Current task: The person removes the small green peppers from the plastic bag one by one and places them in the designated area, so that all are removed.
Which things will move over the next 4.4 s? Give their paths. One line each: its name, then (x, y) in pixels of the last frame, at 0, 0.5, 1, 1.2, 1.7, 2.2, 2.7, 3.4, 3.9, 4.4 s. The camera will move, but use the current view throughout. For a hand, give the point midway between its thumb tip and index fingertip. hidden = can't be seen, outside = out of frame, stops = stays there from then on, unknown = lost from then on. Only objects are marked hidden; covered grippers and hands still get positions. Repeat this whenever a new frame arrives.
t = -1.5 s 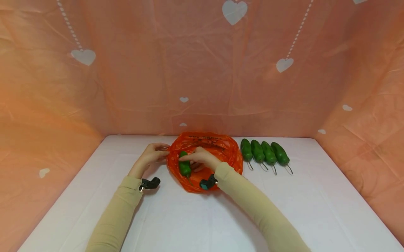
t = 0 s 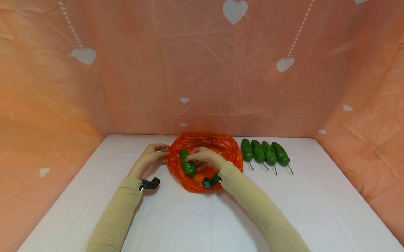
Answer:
small green pepper: (187, 163) (190, 157) (198, 151) (200, 149) (208, 143) (220, 140) (235, 138) (251, 140) (262, 140) (271, 141)
right hand: (183, 160) (188, 153) (194, 147) (197, 144) (205, 139) (218, 136) (232, 134) (249, 136) (259, 136) (269, 137)

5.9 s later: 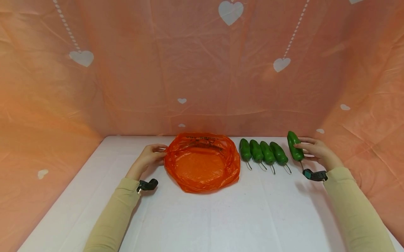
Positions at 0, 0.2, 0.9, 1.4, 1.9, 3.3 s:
small green pepper: (295, 146) (295, 148) (293, 153) (291, 155) stops
right hand: (291, 143) (290, 145) (289, 150) (288, 150) (288, 151) (296, 147)

